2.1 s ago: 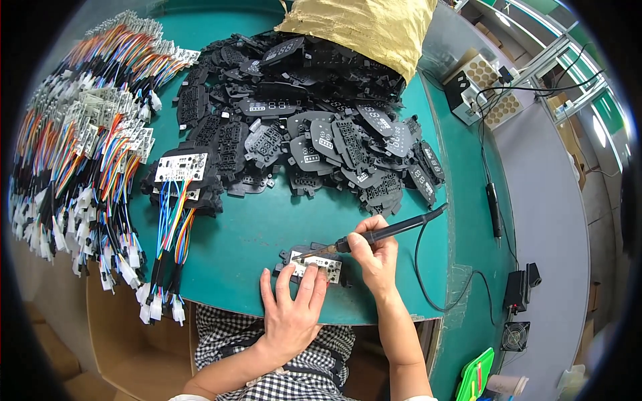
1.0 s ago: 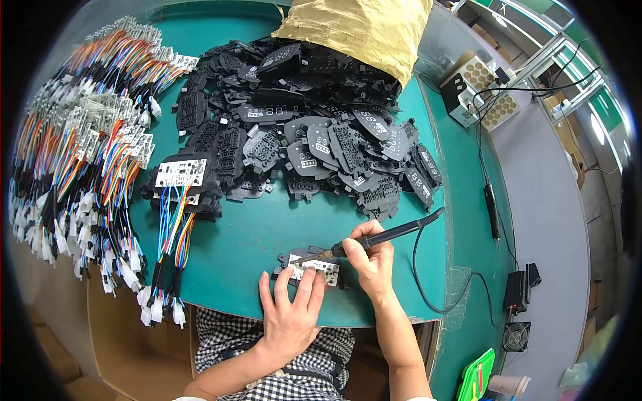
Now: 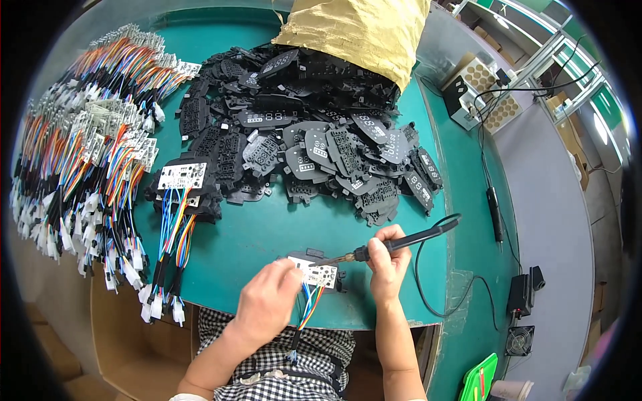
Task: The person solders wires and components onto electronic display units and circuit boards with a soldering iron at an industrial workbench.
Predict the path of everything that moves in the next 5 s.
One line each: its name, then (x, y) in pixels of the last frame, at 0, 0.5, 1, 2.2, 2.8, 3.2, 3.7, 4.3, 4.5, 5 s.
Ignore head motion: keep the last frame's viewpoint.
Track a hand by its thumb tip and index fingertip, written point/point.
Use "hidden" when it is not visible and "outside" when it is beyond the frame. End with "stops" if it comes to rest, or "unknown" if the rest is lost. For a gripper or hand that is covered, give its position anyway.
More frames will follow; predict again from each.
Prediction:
black soldering iron: (386, 247) (371, 250) hidden (368, 249) (441, 233) (378, 213) (372, 196) (403, 248) (385, 264) (380, 268)
black display housing with wired white board: (313, 273) (311, 272) (311, 272) (311, 272) (309, 271) (298, 270) (179, 164) stops
black display housing: hidden hidden hidden hidden hidden hidden hidden (338, 233) (317, 252) (303, 273)
left hand: (298, 289)/(300, 277) (283, 274)/(280, 265) (283, 274)/(281, 262) (283, 274)/(284, 263) (281, 274)/(281, 265) (262, 271)/(264, 257) (144, 166)/(143, 151) (261, 291)/(240, 233) (301, 291)/(297, 256) (268, 274)/(270, 283)
right hand: (373, 240)/(378, 243) (343, 252)/(351, 252) unknown

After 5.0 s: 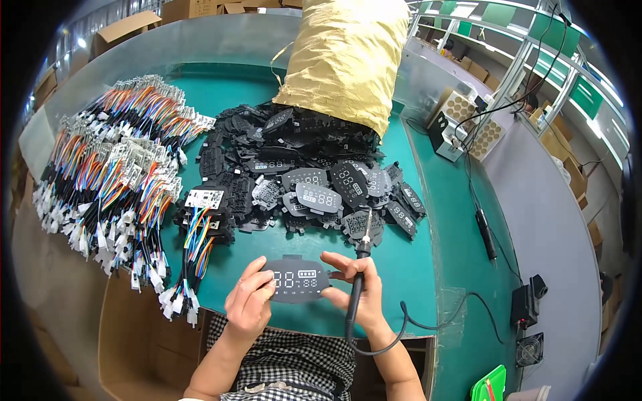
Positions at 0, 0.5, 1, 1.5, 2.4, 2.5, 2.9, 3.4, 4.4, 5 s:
black soldering iron: (359, 276) (340, 277) (335, 272) (405, 254) (374, 277) (372, 278) (368, 277) (369, 277) (364, 276) (413, 271)
black display housing: (296, 280) (298, 275) (296, 279) (295, 289) (310, 299) stops
left hand: (269, 282)/(269, 286) (269, 290)/(265, 260) (290, 284)/(279, 265) (321, 316)/(332, 297) (308, 318)/(292, 281) (308, 318)/(292, 280) (310, 316)/(291, 277) (309, 316)/(292, 276) (306, 313)/(288, 274) (104, 196)/(107, 174)
right hand: (323, 290)/(349, 273) (307, 283)/(332, 271) (302, 280)/(330, 267) (429, 249)/(407, 239) (351, 280)/(362, 275) (349, 281)/(360, 276) (345, 282)/(356, 276) (346, 281)/(357, 276) (342, 283)/(352, 279) (407, 263)/(409, 264)

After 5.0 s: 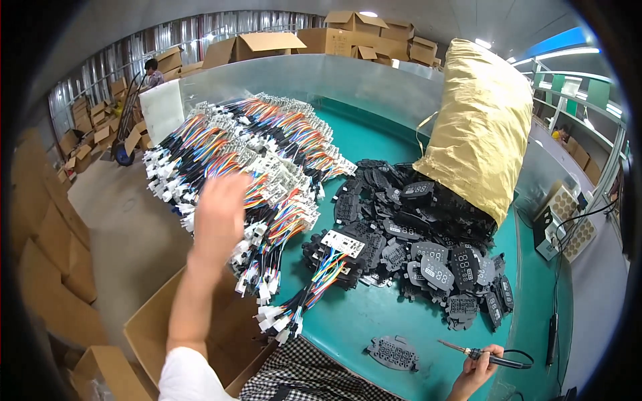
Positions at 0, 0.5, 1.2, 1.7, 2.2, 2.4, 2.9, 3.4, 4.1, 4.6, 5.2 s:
black soldering iron: (487, 357) (484, 352) (474, 350) (472, 350) (471, 352) (471, 353) (469, 354) (468, 354) (462, 357) (456, 360) (455, 360)
white circuit board with colored wires: hidden (262, 160) (374, 326) (394, 351) (392, 352) (391, 352) stops
left hand: (244, 201)/(256, 184) (242, 162)/(264, 154) (330, 333)/(347, 318) (369, 357)/(388, 350) (361, 353)/(386, 350) (361, 354)/(385, 350) (364, 348)/(384, 344) (365, 349)/(385, 344) (396, 381)/(391, 349) (371, 379)/(391, 355) (367, 375)/(392, 355)
right hand: (485, 348)/(486, 350) (483, 344)/(483, 345) (472, 343)/(476, 343) stops

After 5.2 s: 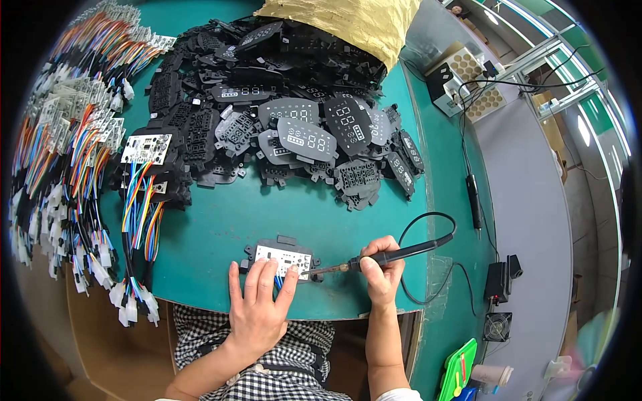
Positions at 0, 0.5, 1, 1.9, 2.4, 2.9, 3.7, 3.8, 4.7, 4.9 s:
black soldering iron: (377, 260) (378, 259) (377, 260) (371, 233) (367, 234) (366, 233) (370, 239) (380, 242) (342, 232) (343, 231)
right hand: (362, 260)/(370, 254) (360, 261)/(368, 254) (359, 262)/(367, 255) (358, 233)/(365, 229) (354, 235)/(360, 229) (353, 235)/(360, 229) (353, 240)/(363, 233) (366, 242)/(376, 234) (322, 232)/(331, 227) (323, 229)/(331, 226)

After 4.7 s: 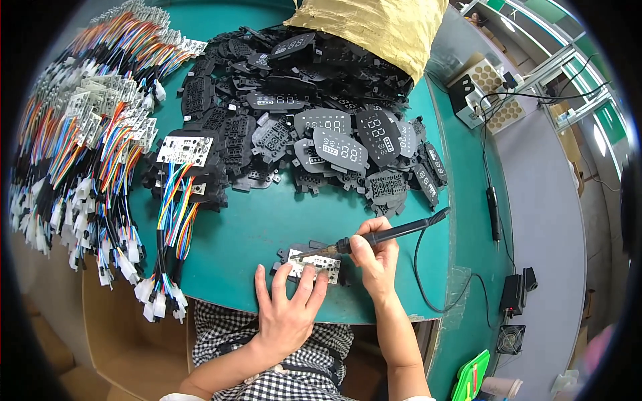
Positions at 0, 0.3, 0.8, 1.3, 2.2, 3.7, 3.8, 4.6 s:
black soldering iron: (371, 239) (372, 238) (371, 238) (370, 240) (402, 244) (373, 247) stops
left hand: (307, 306)/(321, 278) (308, 301)/(321, 279) (309, 301)/(321, 279) (308, 301)/(321, 279) (321, 326)/(321, 284) (285, 269)/(285, 255) stops
right hand: (352, 238)/(360, 234) (354, 236)/(361, 233) (352, 236)/(359, 233) (349, 239)/(358, 235) (399, 236)/(402, 235) (353, 248)/(360, 243) stops

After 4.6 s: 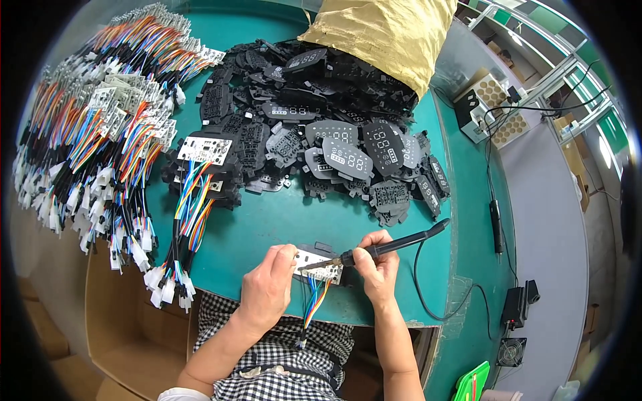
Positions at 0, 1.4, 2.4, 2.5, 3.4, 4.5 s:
black soldering iron: (374, 251) (450, 259) (448, 260) (450, 260) (421, 264) (422, 265)
black display housing: (318, 265) (285, 229) (201, 154) stops
white circuit board with colored wires: (317, 267) (281, 231) (196, 153) stops
black display housing: (347, 158) (347, 158) (347, 158) (343, 156) (383, 239) (335, 271)
left hand: (290, 267)/(292, 255) (237, 230)/(242, 213) (331, 161)/(348, 136) (314, 172)/(339, 145) (376, 262)/(375, 250) (320, 283)/(321, 266)
right hand: (354, 251)/(362, 247) (458, 250)/(454, 255) (452, 253)/(447, 249) (454, 253)/(448, 242) (392, 250)/(415, 252) (399, 270)/(411, 258)

